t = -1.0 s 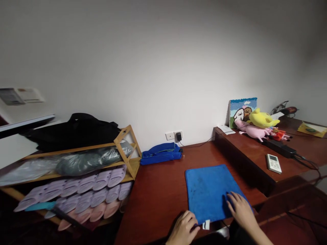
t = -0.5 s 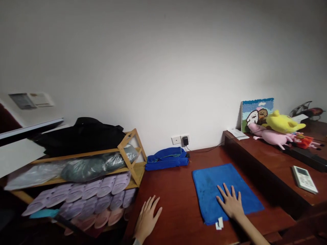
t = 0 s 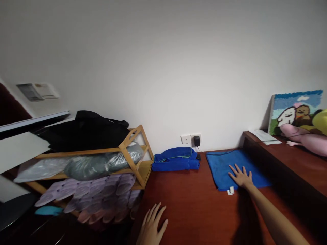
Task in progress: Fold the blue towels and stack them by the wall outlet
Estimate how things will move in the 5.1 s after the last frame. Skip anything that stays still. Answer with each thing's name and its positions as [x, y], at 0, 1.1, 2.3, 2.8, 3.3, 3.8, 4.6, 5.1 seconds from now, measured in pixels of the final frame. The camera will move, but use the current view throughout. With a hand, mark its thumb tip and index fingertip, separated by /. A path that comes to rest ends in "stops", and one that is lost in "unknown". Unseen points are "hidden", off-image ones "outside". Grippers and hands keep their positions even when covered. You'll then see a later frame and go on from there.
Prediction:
royal blue towel with white tag: [175, 165] [167, 178] outside outside outside outside [211, 221] [210, 235]
left hand: [164, 220]/[165, 205] [164, 225]/[165, 209] [169, 224]/[171, 220] [169, 227]/[168, 233] [145, 234]/[146, 223] outside/[105, 224] [101, 193]/[104, 186] outside
right hand: [229, 173]/[230, 165] [180, 192]/[176, 187] outside/[222, 243] outside outside outside outside outside

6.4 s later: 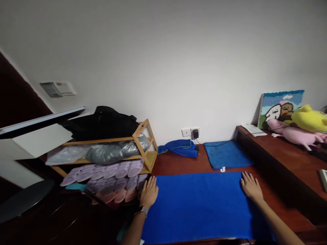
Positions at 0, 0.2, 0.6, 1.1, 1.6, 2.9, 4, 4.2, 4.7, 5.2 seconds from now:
left hand: [157, 186]/[158, 177] [162, 184]/[162, 176] [161, 185]/[160, 177] [161, 185]/[160, 178] [160, 186]/[159, 178] [160, 185]/[159, 177] [161, 184]/[159, 177] [159, 182]/[158, 176] [163, 214]/[163, 201] unknown
right hand: [242, 179]/[243, 172] [241, 179]/[242, 172] [242, 178]/[243, 171] [240, 173]/[243, 169] [180, 177]/[180, 176] [238, 178]/[237, 170] [244, 180]/[245, 173] [235, 180]/[236, 172] [169, 210]/[173, 195] [255, 208]/[255, 197]

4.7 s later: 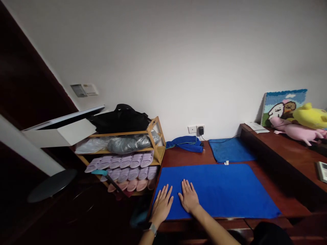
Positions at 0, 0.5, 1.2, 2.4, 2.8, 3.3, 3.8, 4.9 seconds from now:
right hand: [178, 193]/[181, 182] [256, 196]/[255, 187] [213, 176]/[213, 168] [193, 178]/[193, 169] [240, 171]/[240, 166] [193, 174]/[193, 166] [242, 171]/[241, 167] [256, 184]/[256, 177]

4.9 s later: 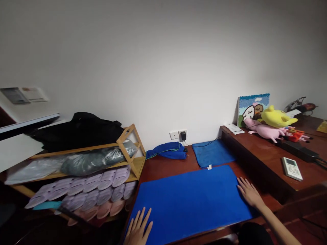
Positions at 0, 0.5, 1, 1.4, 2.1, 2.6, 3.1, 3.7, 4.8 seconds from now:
royal blue towel with white tag: [190, 204] [189, 197] [189, 202] [176, 211] [159, 220] [156, 219] [155, 210] [177, 206] [183, 209]
left hand: [149, 224]/[149, 209] [252, 214]/[254, 211] [252, 214]/[255, 211] [215, 223]/[212, 223] outside outside unknown
right hand: [238, 187]/[238, 179] [227, 172]/[225, 166] [230, 168]/[228, 167] [205, 159]/[202, 159] [141, 189]/[137, 190] [141, 184]/[141, 185] [169, 161]/[169, 160] [199, 149]/[199, 147] [172, 168]/[170, 167]

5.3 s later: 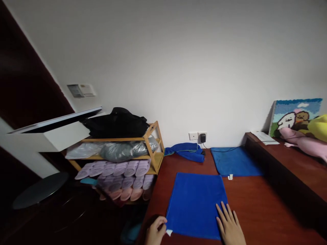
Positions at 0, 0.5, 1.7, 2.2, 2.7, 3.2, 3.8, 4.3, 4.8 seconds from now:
left hand: [168, 222]/[167, 224] [167, 225]/[167, 224] [167, 229]/[171, 226] [193, 218]/[190, 203] [201, 213]/[199, 199] [190, 206]/[184, 195] [192, 200]/[187, 189] [190, 196]/[185, 186] [198, 189]/[195, 179]
right hand: [218, 220]/[216, 206] [223, 225]/[220, 210] [228, 233]/[225, 215] [219, 214]/[221, 200] [217, 208]/[219, 195] [217, 211]/[219, 198] [214, 194]/[216, 184] [214, 194]/[216, 184] [212, 185]/[211, 176]

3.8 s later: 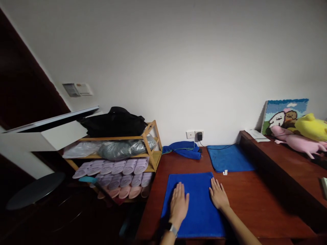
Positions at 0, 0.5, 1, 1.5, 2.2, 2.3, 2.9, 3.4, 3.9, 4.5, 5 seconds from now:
royal blue towel with white tag: [193, 203] [194, 205] [190, 202] [192, 201] [187, 197] [187, 198] [190, 203] [188, 205] [192, 204] [188, 203] [191, 205]
left hand: [189, 195]/[184, 185] [187, 191]/[182, 182] [194, 185]/[191, 176] [190, 181]/[186, 173] [209, 184]/[207, 175] [207, 184]/[205, 176] [175, 182]/[169, 176] [205, 190]/[201, 181] [176, 195]/[171, 185] [209, 206]/[204, 193] [173, 210]/[167, 198]
right hand: [210, 189]/[211, 180] [210, 189]/[211, 180] [207, 181]/[207, 172] [207, 181]/[207, 173] [207, 181]/[206, 174] [207, 181]/[206, 173] [207, 180]/[207, 173] [207, 185]/[208, 177] [209, 190]/[211, 181] [212, 199]/[212, 188] [213, 213]/[213, 200]

